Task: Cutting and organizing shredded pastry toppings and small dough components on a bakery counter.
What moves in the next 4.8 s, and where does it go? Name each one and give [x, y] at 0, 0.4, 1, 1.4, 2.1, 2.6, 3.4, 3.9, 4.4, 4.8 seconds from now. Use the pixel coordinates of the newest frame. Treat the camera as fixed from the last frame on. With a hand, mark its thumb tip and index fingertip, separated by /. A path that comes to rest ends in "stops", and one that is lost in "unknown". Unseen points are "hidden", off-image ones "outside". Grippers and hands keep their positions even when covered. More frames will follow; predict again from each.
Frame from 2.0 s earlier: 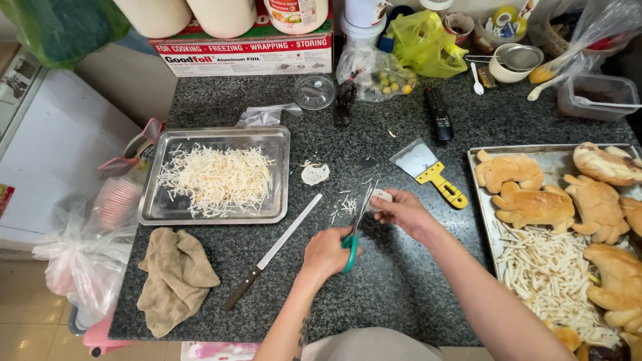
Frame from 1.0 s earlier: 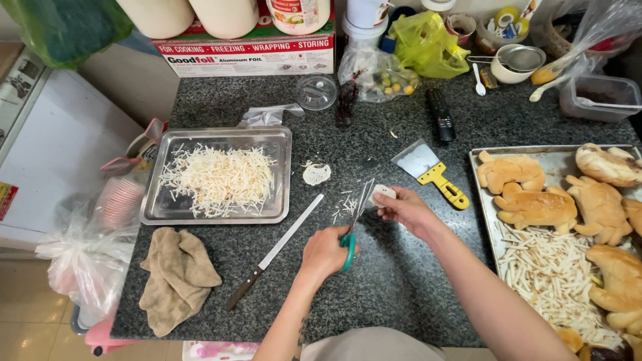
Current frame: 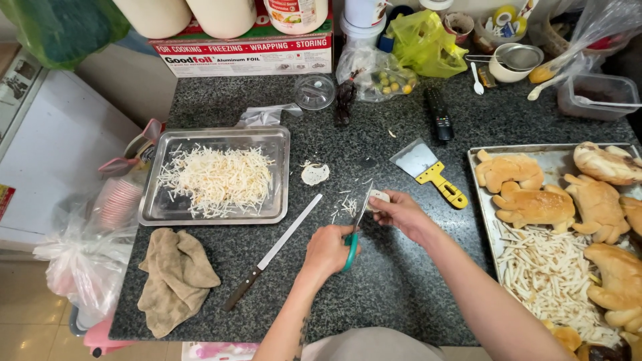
right hand: [368, 199]/[372, 203] [375, 196]/[379, 197] [369, 198]/[374, 201] [368, 198]/[372, 201] [370, 197]/[374, 199] [370, 197]/[372, 199] [374, 195]/[376, 196] [370, 197]/[372, 198] [370, 197]/[372, 198] [376, 191]/[378, 191]

